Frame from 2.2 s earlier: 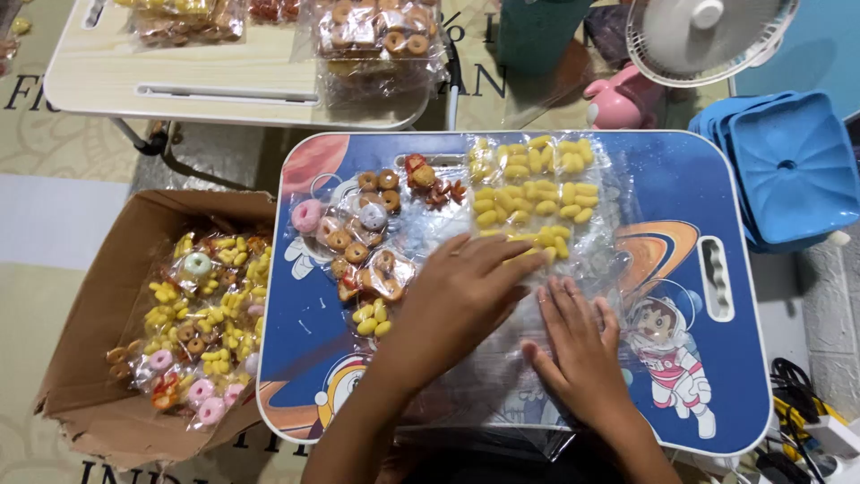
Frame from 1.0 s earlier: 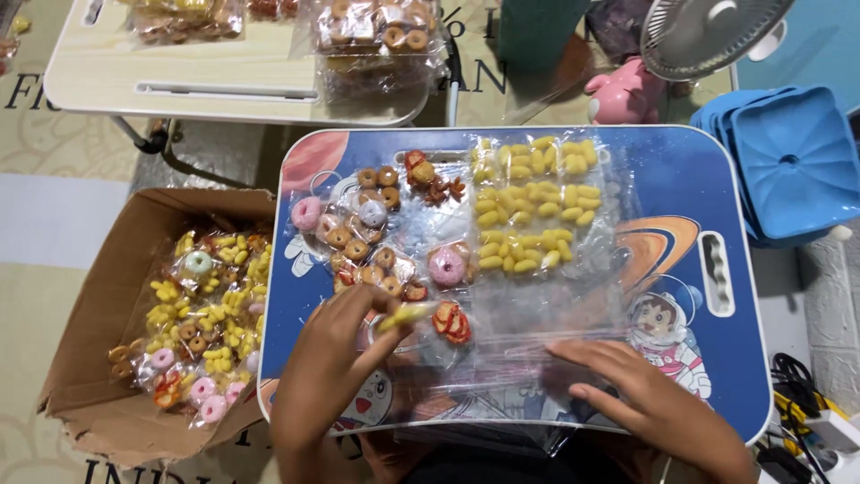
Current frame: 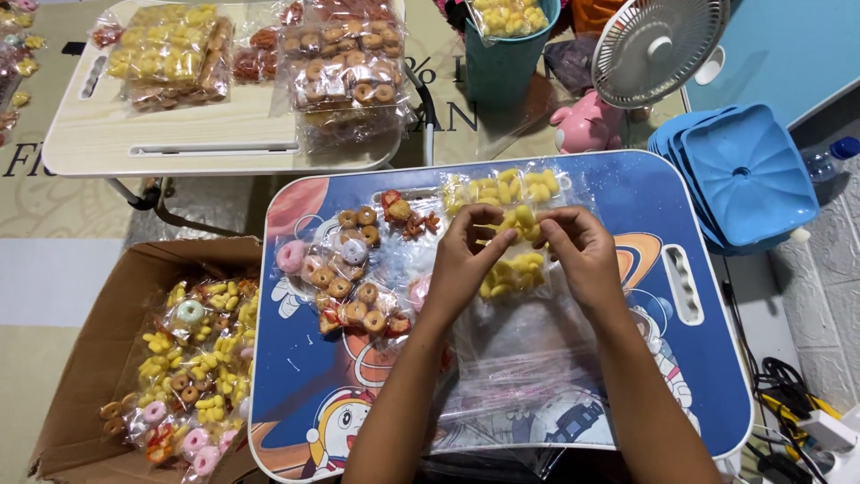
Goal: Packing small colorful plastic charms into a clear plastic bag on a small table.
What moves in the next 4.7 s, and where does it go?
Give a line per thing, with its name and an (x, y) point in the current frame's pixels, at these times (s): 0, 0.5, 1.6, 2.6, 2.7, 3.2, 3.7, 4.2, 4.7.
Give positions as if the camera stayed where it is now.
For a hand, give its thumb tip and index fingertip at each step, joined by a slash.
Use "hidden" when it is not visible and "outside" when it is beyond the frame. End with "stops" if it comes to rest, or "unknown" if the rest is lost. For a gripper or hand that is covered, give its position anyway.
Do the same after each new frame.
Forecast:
left hand: (517, 232)/(503, 212) (515, 229)/(502, 213) (516, 240)/(504, 219) (523, 239)/(511, 223) (521, 237)/(513, 225) (529, 240)/(522, 232) (527, 243)/(517, 231) (526, 239)/(516, 227) (504, 226)/(503, 228)

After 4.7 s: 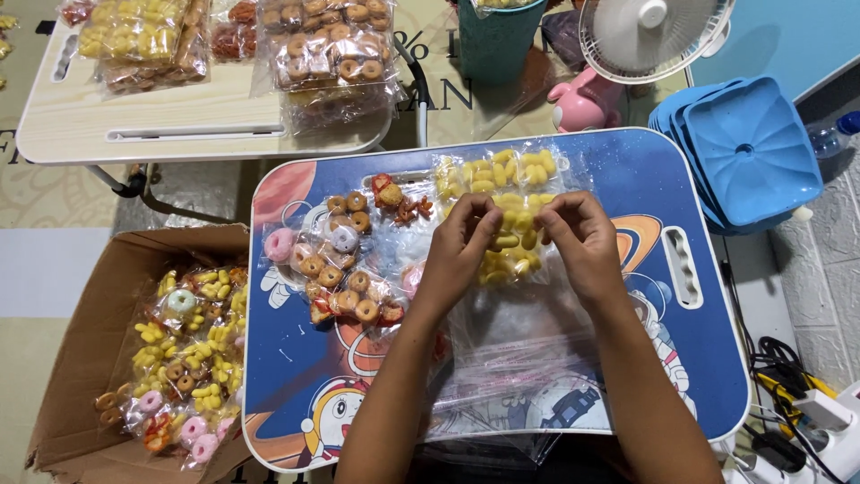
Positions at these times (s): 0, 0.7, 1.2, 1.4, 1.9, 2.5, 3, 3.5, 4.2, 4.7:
small packet of yellow charms: (517, 215) (547, 190) (625, 217) (583, 295) (548, 327) (548, 295) (551, 289) (551, 275) (546, 254) (555, 256)
left hand: (497, 212)/(497, 214) (519, 230)/(500, 188) (519, 343)/(549, 293) (522, 324)/(533, 309) (533, 317)/(532, 314) (532, 321)/(537, 314) (532, 320)/(540, 308) (532, 317)/(537, 312) (542, 336)/(545, 313) (485, 295)/(500, 252)
right hand: (543, 213)/(547, 212) (560, 209)/(577, 177) (640, 233)/(667, 190) (607, 311)/(603, 290) (551, 368)/(561, 322) (545, 355)/(568, 296) (519, 381)/(545, 317) (513, 370)/(536, 303) (505, 325)/(534, 263) (493, 345)/(527, 276)

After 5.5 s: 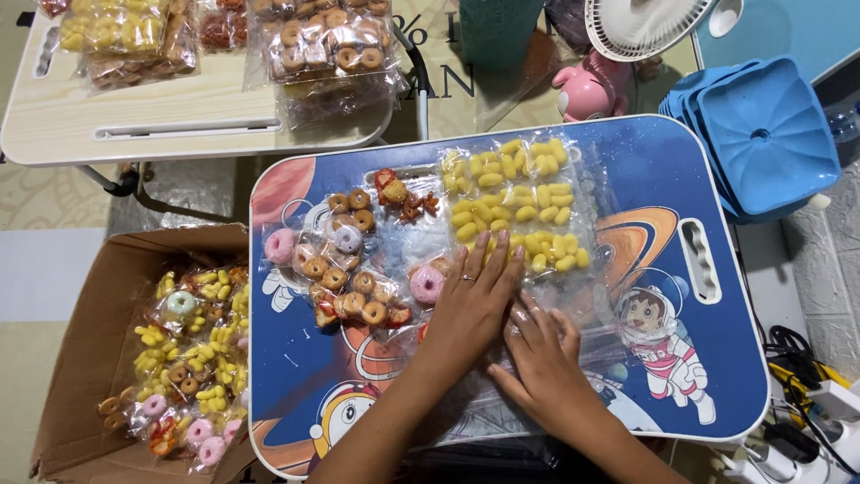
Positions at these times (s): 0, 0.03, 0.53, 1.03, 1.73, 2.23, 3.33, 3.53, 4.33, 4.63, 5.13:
left hand: (506, 295)/(521, 249) (506, 295)/(521, 249) (501, 295)/(530, 256) (500, 297)/(533, 260) (525, 298)/(541, 256) (515, 221)/(504, 176) (530, 219)/(513, 178) (523, 218)/(504, 177) (519, 214)/(500, 170) (513, 196)/(498, 153) (513, 196)/(497, 155)
right hand: (487, 368)/(500, 327) (488, 367)/(500, 333) (499, 375)/(523, 304) (506, 362)/(537, 294) (567, 417)/(533, 357) (525, 225)/(529, 175) (531, 213)/(527, 168) (522, 214)/(522, 167) (528, 201)/(524, 159) (519, 197)/(519, 154) (518, 200)/(516, 156)

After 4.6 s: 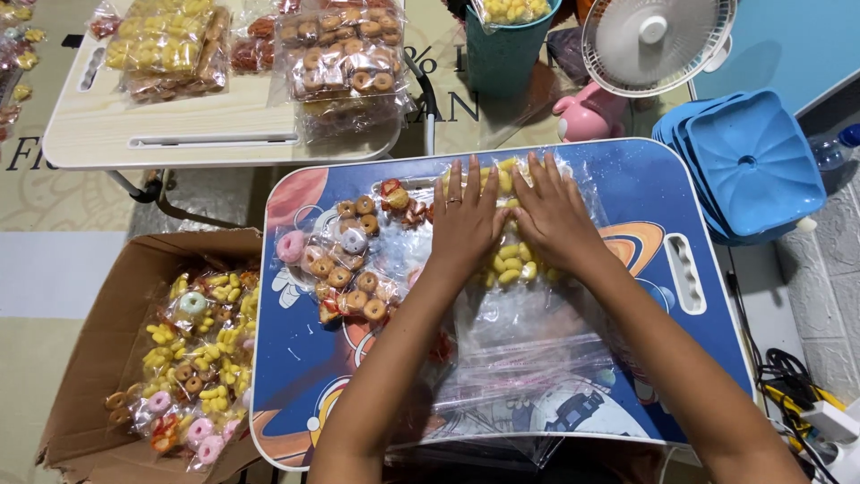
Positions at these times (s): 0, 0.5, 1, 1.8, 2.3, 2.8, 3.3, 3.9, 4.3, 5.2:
left hand: (507, 209)/(494, 170) (507, 209)/(493, 171) (520, 257)/(512, 212) (524, 268)/(518, 217) (519, 299)/(526, 250) (462, 302)/(472, 290) (441, 314)/(460, 309) (452, 299)/(462, 301) (453, 297)/(461, 297) (455, 287)/(451, 290)
right hand: (512, 210)/(512, 171) (511, 212)/(510, 173) (524, 258)/(514, 213) (534, 269)/(521, 224) (538, 289)/(525, 246) (592, 296)/(571, 272) (606, 309)/(591, 299) (600, 301)/(593, 293) (600, 297)/(592, 291) (599, 293)/(591, 276)

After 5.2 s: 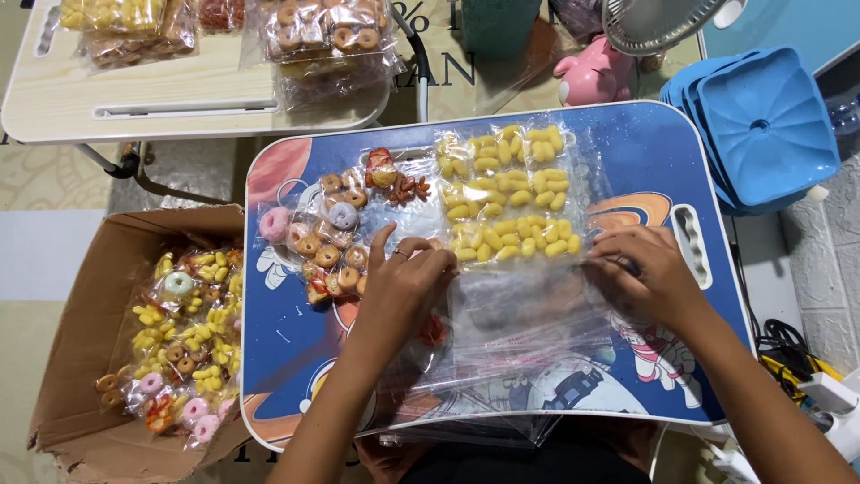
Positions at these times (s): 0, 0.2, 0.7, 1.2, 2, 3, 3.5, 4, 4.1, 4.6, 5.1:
left hand: (449, 266)/(446, 269) (453, 257)/(451, 256) (455, 241)/(444, 250) (454, 239)/(442, 252) (462, 242)/(477, 218) (523, 240)/(522, 191) (521, 238)/(517, 189) (519, 208)/(507, 160) stops
right hand: (601, 269)/(593, 251) (598, 251)/(592, 244) (585, 234)/(591, 233) (583, 225)/(588, 229) (579, 222)/(592, 213) (559, 222)/(549, 194) (527, 206)/(518, 160) (515, 201)/(510, 154) stops

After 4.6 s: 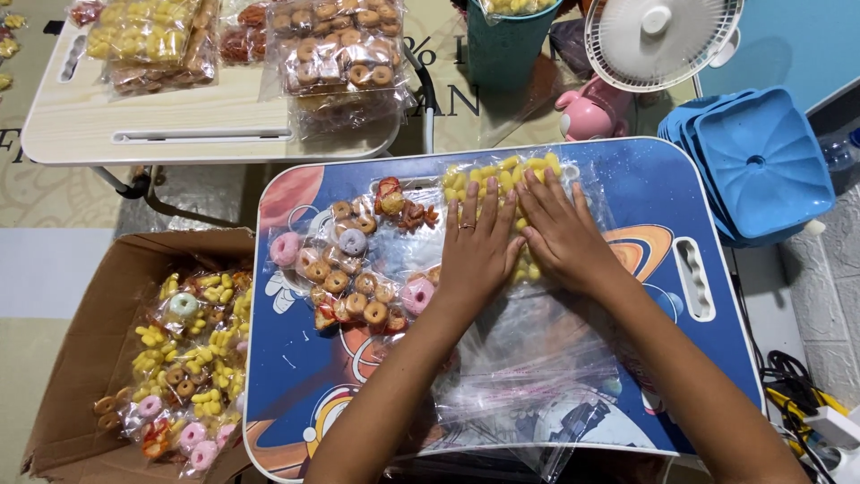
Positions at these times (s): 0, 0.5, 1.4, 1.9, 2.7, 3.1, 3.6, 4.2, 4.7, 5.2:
clear plastic bag with rows of yellow charms: (517, 231) (517, 231) (517, 231) (517, 231) (517, 231) (517, 231) (514, 231) (512, 226) (512, 224) (524, 214)
left hand: (526, 235)/(514, 192) (525, 236)/(513, 192) (525, 235)/(513, 193) (526, 236)/(512, 193) (524, 237)/(513, 194) (482, 262)/(459, 228) (466, 276)/(443, 286) (464, 310)/(450, 297) (465, 275)/(459, 284) (514, 289)/(514, 253)
right hand: (521, 232)/(515, 187) (523, 233)/(514, 186) (521, 231)/(514, 186) (521, 231)/(513, 187) (524, 270)/(517, 226) (525, 268)/(518, 224) (518, 279)/(518, 264) (496, 293)/(498, 253) (496, 296)/(500, 249) (557, 253)/(558, 224)

